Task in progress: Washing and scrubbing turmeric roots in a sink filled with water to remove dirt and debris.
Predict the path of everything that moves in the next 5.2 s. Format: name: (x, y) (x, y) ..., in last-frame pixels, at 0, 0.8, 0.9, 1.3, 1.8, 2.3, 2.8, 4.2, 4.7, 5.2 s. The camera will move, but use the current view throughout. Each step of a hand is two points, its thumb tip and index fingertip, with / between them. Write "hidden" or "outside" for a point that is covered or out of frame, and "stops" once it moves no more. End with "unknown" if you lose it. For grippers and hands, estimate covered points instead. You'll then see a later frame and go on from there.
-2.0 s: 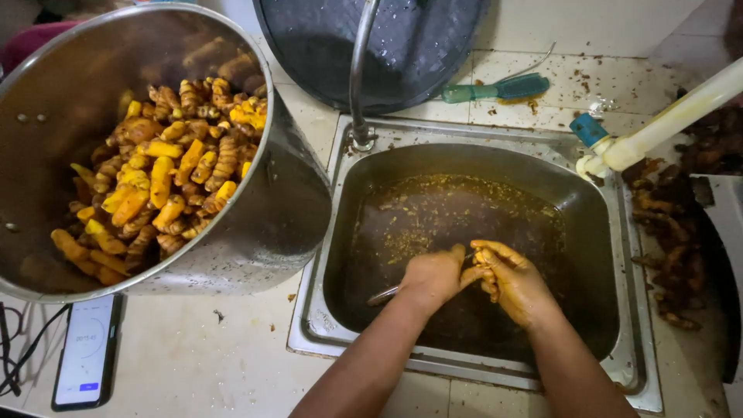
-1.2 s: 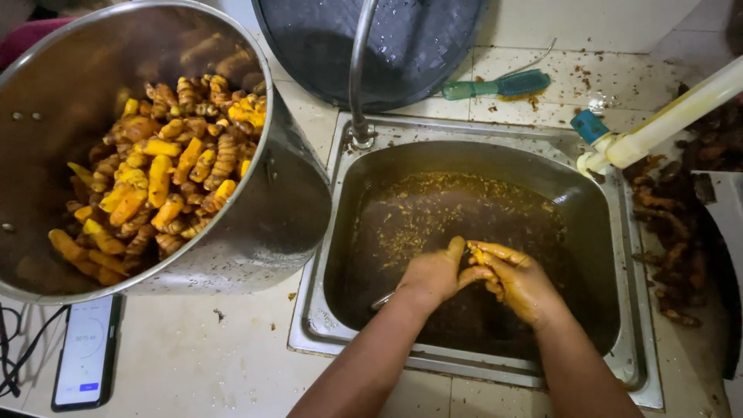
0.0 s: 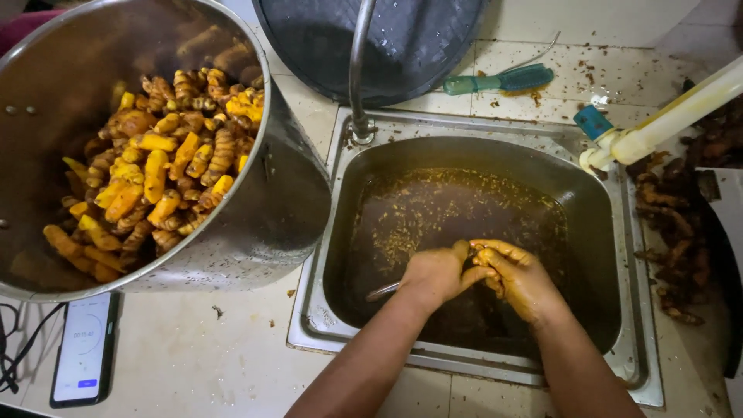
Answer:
small metal knife: (392, 288) (458, 241) (460, 239) (444, 249) (424, 262) (405, 273) (406, 275) (407, 270) (404, 276) (389, 273)
small turmeric root: (486, 265) (493, 248) (492, 249) (486, 252) (494, 241) (491, 253) (496, 264) (497, 258) (494, 259) (488, 250)
left hand: (489, 272)/(462, 254) (465, 249)/(456, 239) (463, 247)/(460, 236) (469, 264)/(470, 241) (447, 275)/(446, 278) (491, 270)/(467, 250) (489, 269)/(478, 260) (491, 269)/(478, 259) (492, 258)/(475, 260) (469, 235)/(455, 242)
right hand: (488, 255)/(477, 246) (496, 245)/(485, 229) (498, 247)/(488, 237) (488, 249)/(483, 244) (503, 238)/(490, 228) (494, 240)/(488, 244) (494, 248)/(489, 249) (496, 243)/(491, 246) (492, 244)/(486, 242) (489, 242)/(488, 248)

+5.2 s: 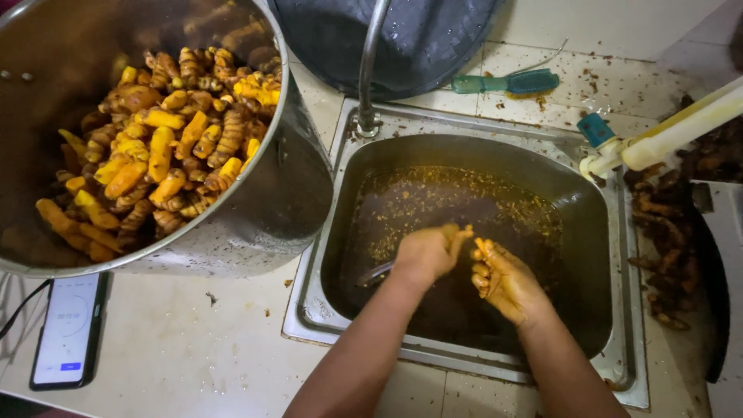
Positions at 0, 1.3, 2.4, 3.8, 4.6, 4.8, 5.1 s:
small metal knife: (384, 269) (457, 236) (397, 278) (404, 273) (397, 284) stops
left hand: (466, 235)/(451, 241) (457, 252)/(454, 229) (485, 268)/(459, 258) (494, 270)/(478, 266) (488, 262)/(467, 255) (490, 263)/(472, 258) (487, 262)/(469, 253)
right hand: (485, 243)/(483, 248) (495, 242)/(487, 237) (488, 248)/(488, 251) stops

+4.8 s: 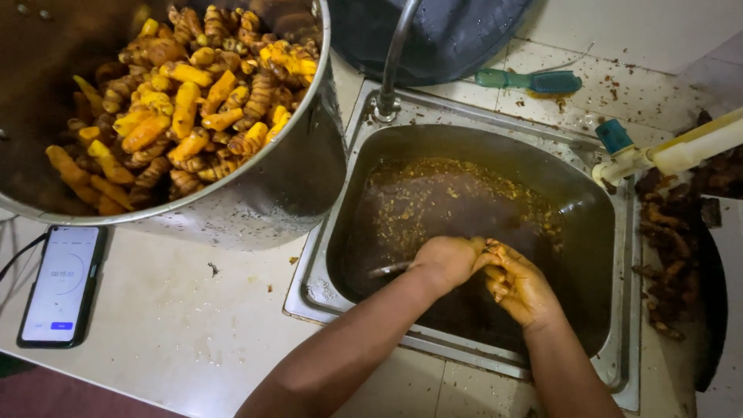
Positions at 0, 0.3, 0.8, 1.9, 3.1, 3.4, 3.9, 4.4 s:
small metal knife: (401, 267) (402, 266) (403, 269) (487, 251) (484, 246) (398, 279) (398, 269) (399, 267)

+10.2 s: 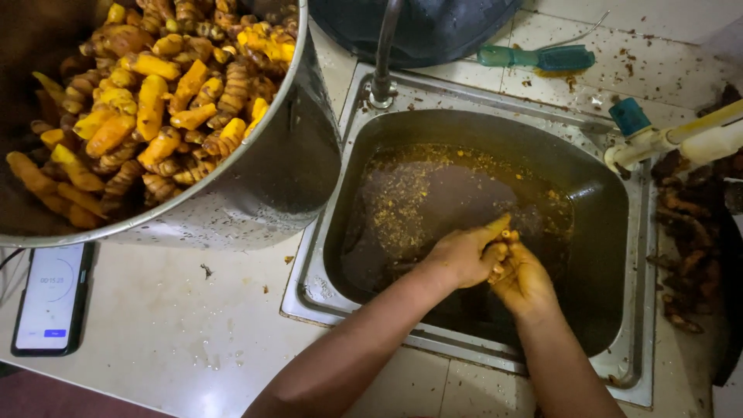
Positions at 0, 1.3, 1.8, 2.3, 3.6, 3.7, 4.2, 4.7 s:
small metal knife: (407, 268) (487, 253) (469, 220) (415, 200) (399, 258) (399, 258) (397, 249) (395, 253)
small turmeric root: (507, 240) (521, 239) (504, 243) (493, 236) (494, 233) (492, 233) stops
left hand: (501, 251)/(508, 221) (508, 273)/(493, 254) (500, 230)/(493, 234) (427, 234)/(418, 202) (490, 239)/(473, 226) (491, 240)/(472, 228) (477, 233)/(466, 231) (485, 237)/(472, 227)
right hand: (508, 239)/(506, 238) (534, 231)/(524, 231) (506, 232)/(497, 222) (498, 234)/(490, 231) (495, 225)/(489, 220) stops

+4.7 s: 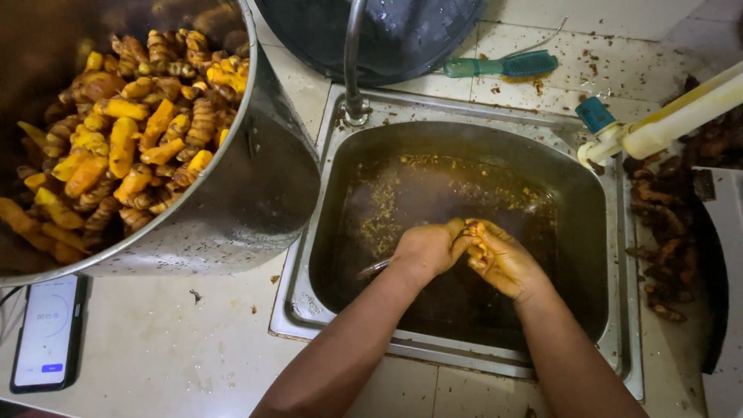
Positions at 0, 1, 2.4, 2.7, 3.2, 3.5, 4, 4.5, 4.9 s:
left hand: (470, 241)/(458, 232) (472, 235)/(456, 235) (472, 240)/(459, 238) (473, 240)/(455, 234) (467, 237)/(452, 240) (466, 238)/(453, 235) (471, 248)/(456, 248) (470, 247)/(456, 250) (474, 247)/(454, 239)

